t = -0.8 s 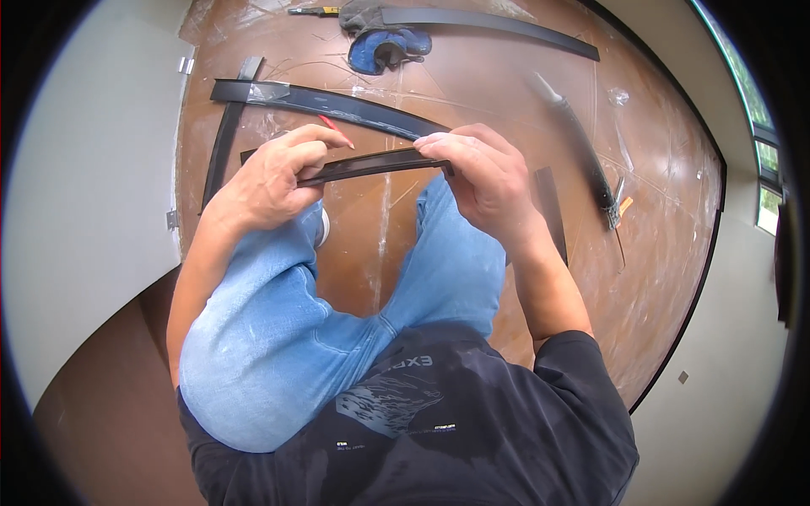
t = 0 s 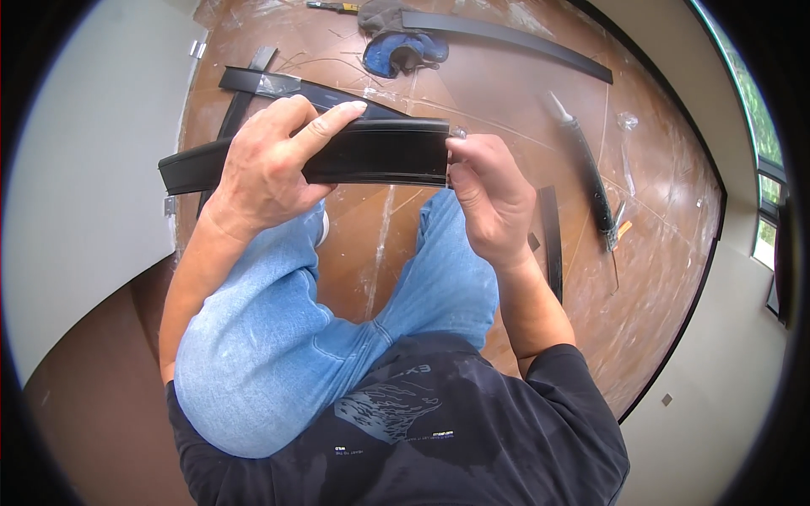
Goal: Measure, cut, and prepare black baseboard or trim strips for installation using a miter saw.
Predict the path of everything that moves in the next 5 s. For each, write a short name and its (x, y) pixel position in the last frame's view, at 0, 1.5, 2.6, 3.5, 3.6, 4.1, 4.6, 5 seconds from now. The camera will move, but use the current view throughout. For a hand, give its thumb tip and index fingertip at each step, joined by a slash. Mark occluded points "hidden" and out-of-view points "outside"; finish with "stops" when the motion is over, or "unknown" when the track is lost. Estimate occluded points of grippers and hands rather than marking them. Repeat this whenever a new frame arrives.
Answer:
short black baseboard strip: (316, 152) (316, 171) (318, 180) (317, 171) (318, 172) (316, 174) (317, 188) (320, 195)
small gray baseboard end cap: (454, 142) (439, 193) (444, 209) (443, 189) (445, 184) (437, 191) (438, 216) (439, 230)
left hand: (329, 164)/(362, 106) (328, 179)/(362, 127) (324, 180)/(359, 136) (329, 174)/(364, 125) (328, 174)/(366, 126) (324, 180)/(358, 127) (318, 181)/(363, 145) (322, 186)/(359, 157)
right hand: (442, 179)/(441, 142) (435, 196)/(419, 149) (447, 206)/(416, 155) (447, 178)/(419, 136) (447, 175)/(423, 133) (439, 186)/(414, 142) (437, 213)/(415, 191) (434, 231)/(430, 227)

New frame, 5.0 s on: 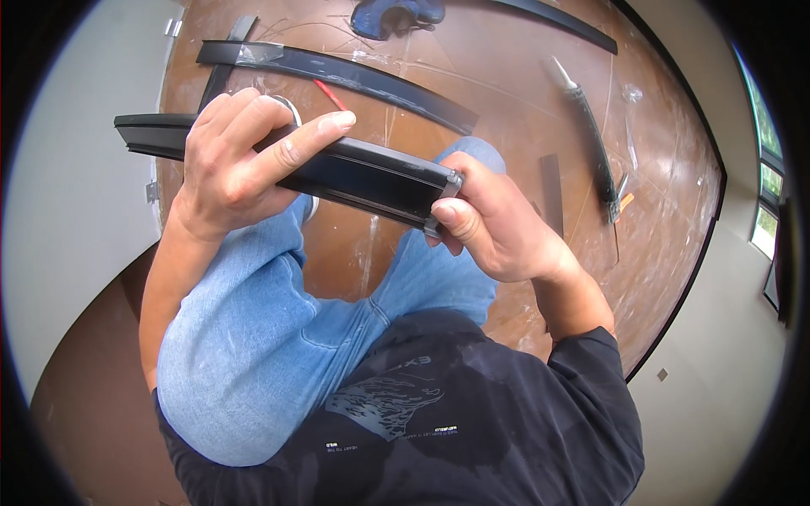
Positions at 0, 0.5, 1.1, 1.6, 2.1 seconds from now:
small gray baseboard end cap: (444, 202) (444, 206) (440, 184) (440, 202) (436, 194)
left hand: (306, 154)/(349, 118) (302, 156)/(349, 117) (304, 165)/(352, 110) (305, 183)/(360, 129) (298, 172)/(353, 121)
right hand: (440, 204)/(434, 199) (430, 206)/(426, 194) (434, 183)/(416, 197) (429, 200)/(415, 214) (428, 193)/(424, 214)

